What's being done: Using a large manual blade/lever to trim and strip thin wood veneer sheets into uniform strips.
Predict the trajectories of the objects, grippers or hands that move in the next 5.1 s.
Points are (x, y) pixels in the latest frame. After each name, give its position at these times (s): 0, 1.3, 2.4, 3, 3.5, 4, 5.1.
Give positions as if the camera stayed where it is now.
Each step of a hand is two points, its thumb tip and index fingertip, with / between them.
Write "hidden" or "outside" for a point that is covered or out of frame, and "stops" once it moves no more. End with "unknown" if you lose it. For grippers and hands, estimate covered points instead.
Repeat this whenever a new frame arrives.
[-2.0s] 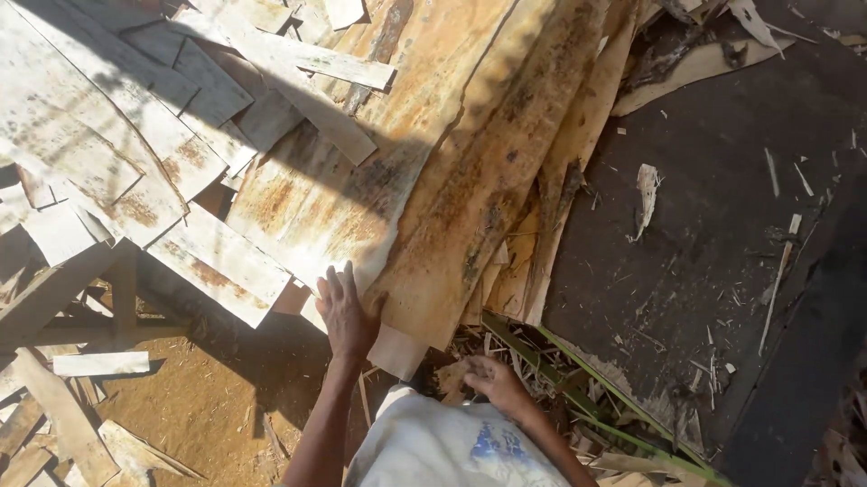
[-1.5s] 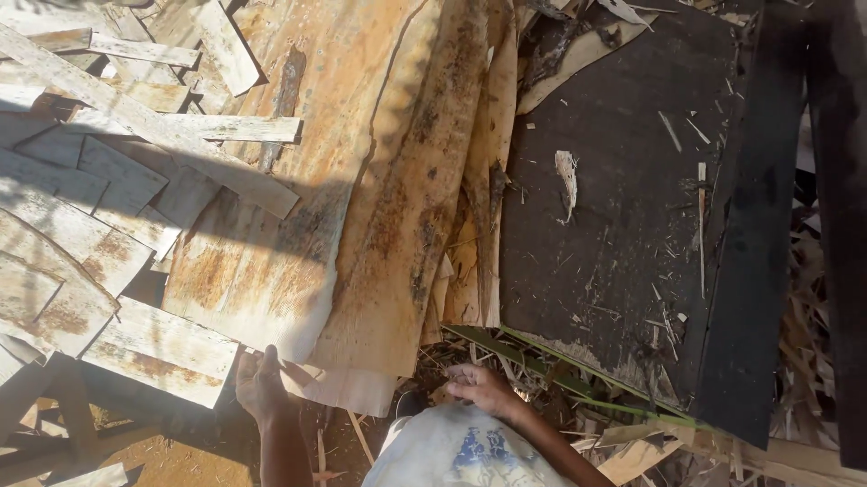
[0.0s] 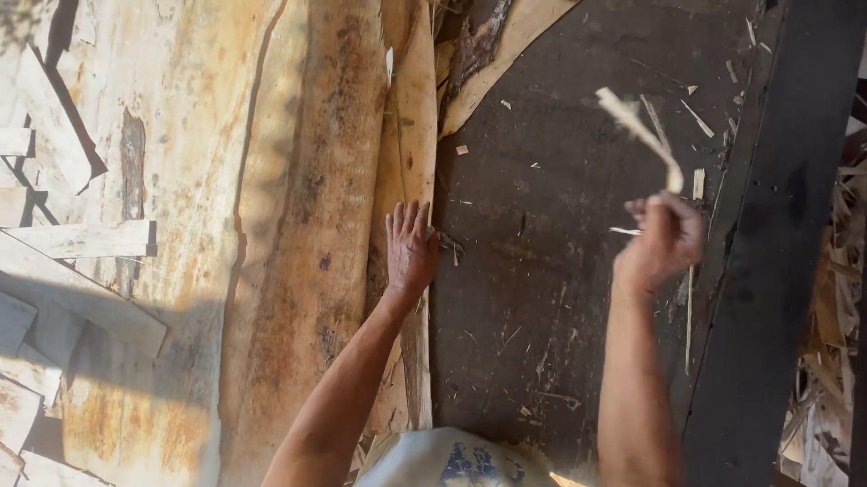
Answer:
curved tapered pale veneer strip: (504, 51) (504, 51) (504, 51) (504, 51) outside outside (556, 42)
narrow gray bark strip: hidden outside (451, 2) (650, 224) (658, 296) hidden hidden
jagged dark bark piece: (477, 47) (760, 16) (786, 168) (786, 168) (786, 168) hidden hidden
left hand: (435, 230)/(423, 197) (500, 35)/(494, 34) (508, 36)/(509, 40) (526, 103)/(508, 58) (488, 100)/(492, 71) (535, 89)/(541, 59) (454, 248)/(448, 208)
right hand: (658, 209)/(665, 204) (694, 53)/(732, 16) (581, 57)/(580, 47) (678, 125)/(708, 130) (692, 235)/(741, 208) unknown

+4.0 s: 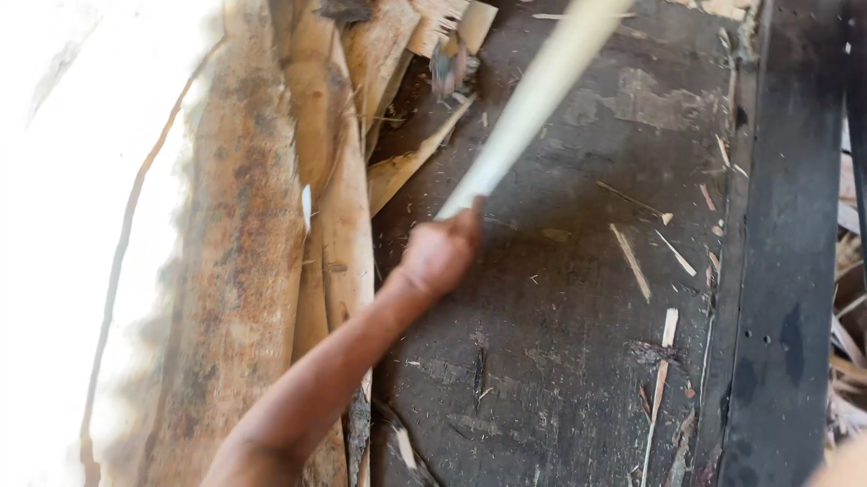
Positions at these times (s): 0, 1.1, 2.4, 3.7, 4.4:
curved tapered pale veneer strip: (526, 115) (473, 215) (451, 251) outside outside
left hand: (467, 228)/(470, 195) (386, 411)/(375, 366) (316, 485)/(303, 429) outside outside

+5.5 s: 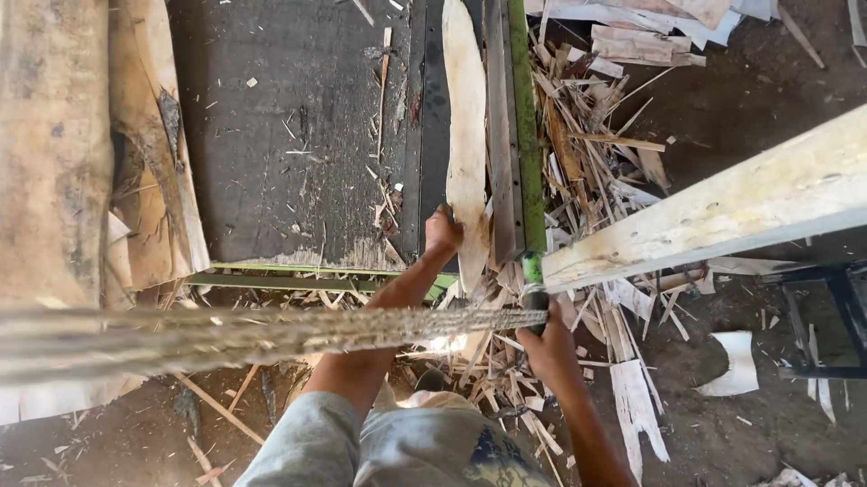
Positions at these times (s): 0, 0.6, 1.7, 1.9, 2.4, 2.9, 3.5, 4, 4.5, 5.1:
curved tapered pale veneer strip: (465, 135) (466, 141) (424, 166) (422, 183) (432, 186) (446, 166) (446, 153) (442, 170) (456, 157) (461, 157)
left hand: (465, 223)/(450, 210) (464, 218)/(451, 206) (425, 246)/(416, 237) (424, 260)/(420, 256) (441, 284)/(439, 288) (423, 265)/(409, 255) (427, 271)/(423, 264) (429, 259)/(421, 238) (448, 234)/(433, 200) (446, 214)/(442, 186)
right hand: (523, 328)/(542, 296) (502, 336)/(527, 309) (516, 325)/(531, 303) (520, 324)/(527, 299) (464, 289)/(460, 291) (516, 356)/(515, 349) (429, 332)/(438, 292) (497, 352)/(499, 343) (517, 329)/(537, 290) (512, 318)/(529, 290)

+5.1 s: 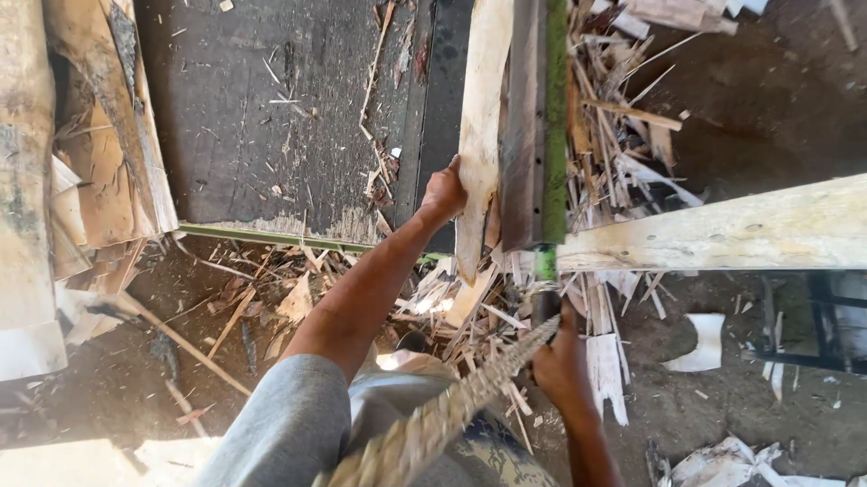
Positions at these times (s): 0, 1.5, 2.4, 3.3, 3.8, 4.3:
curved tapered pale veneer strip: (481, 122) (308, 121) (290, 63) (374, 147) (349, 147) (314, 217)
left hand: (456, 188)/(454, 154) (252, 120)/(272, 115) (253, 137)/(259, 116) (425, 150)/(428, 155) (418, 142)/(418, 144) (364, 248)/(342, 234)
right hand: (526, 331)/(546, 299) (512, 327)/(543, 298) (515, 323)/(546, 305) (546, 337)/(567, 313) (503, 327)/(522, 303) (579, 324)/(563, 310)

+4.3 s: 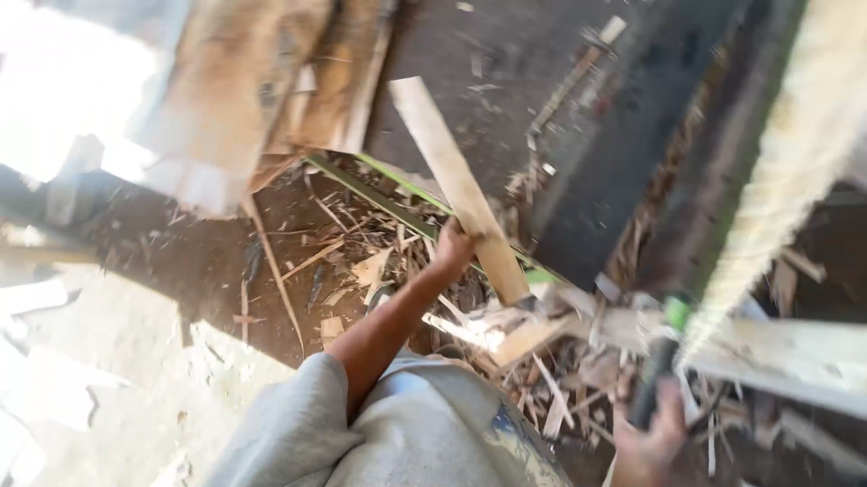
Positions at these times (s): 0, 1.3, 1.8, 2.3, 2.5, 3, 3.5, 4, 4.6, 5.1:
curved tapered pale veneer strip: (458, 189) (469, 133) hidden hidden hidden hidden hidden hidden hidden hidden
left hand: (487, 232)/(467, 215) (363, 51)/(369, 33) (255, 125)/(241, 98) (219, 126)/(181, 99) (217, 128)/(180, 102) (194, 107)/(191, 102) (197, 112)/(184, 90) (191, 131)/(185, 105) (155, 138)/(107, 124) (166, 151)/(134, 145)
right hand: (656, 379)/(642, 363) (388, 252)/(390, 251) (436, 123)/(440, 112) (328, 187)/(345, 175) (324, 183)/(351, 171) (238, 122)/(252, 107) (217, 88)/(242, 73) (312, 133)/(352, 130) (294, 131)/(310, 94) (228, 138)/(243, 112)

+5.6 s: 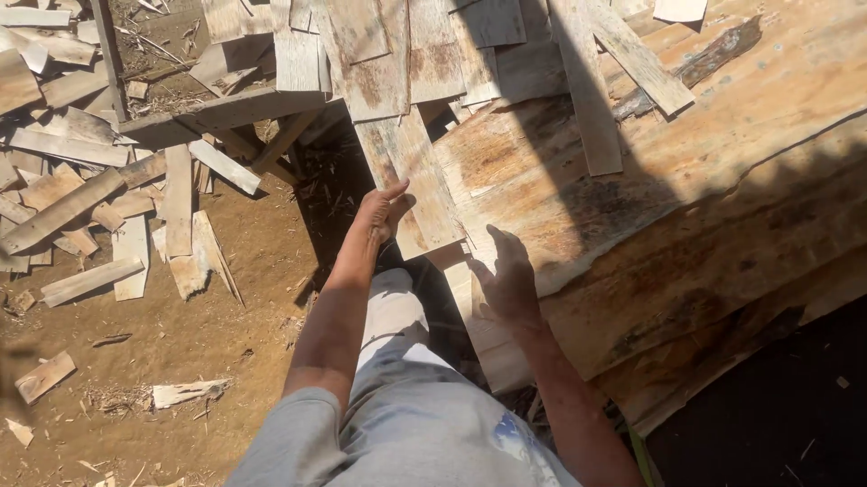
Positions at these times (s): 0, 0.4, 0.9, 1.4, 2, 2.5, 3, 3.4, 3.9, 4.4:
large veneer sheet with dark bark streak: (704, 122) (704, 122) (704, 122) (704, 122) (704, 122) (704, 122) (732, 114) (743, 106) (766, 163) outside
wide pale veneer piece with rust stain: (410, 183) (414, 202) (268, 110) (268, 110) (268, 110) (268, 110) (268, 110) hidden hidden hidden
long narrow tan veneer strip: (585, 81) (585, 81) outside outside outside outside stops
narrow whitish veneer strip: (643, 65) (643, 65) outside outside outside outside stops
left hand: (405, 182)/(405, 189) (401, 147)/(397, 144) outside (479, 82)/(450, 79) outside (509, 171)/(504, 131) (537, 129)/(523, 127) (614, 99)/(599, 98) (772, 163)/(728, 161) outside
right hand: (472, 261)/(492, 226) (424, 195)/(443, 164) (549, 42)/outside (528, 64)/(568, 51) outside (515, 223)/(565, 218) (428, 234)/(495, 202) (457, 266)/(492, 251) (485, 299)/(511, 293) (554, 445)/(584, 461)

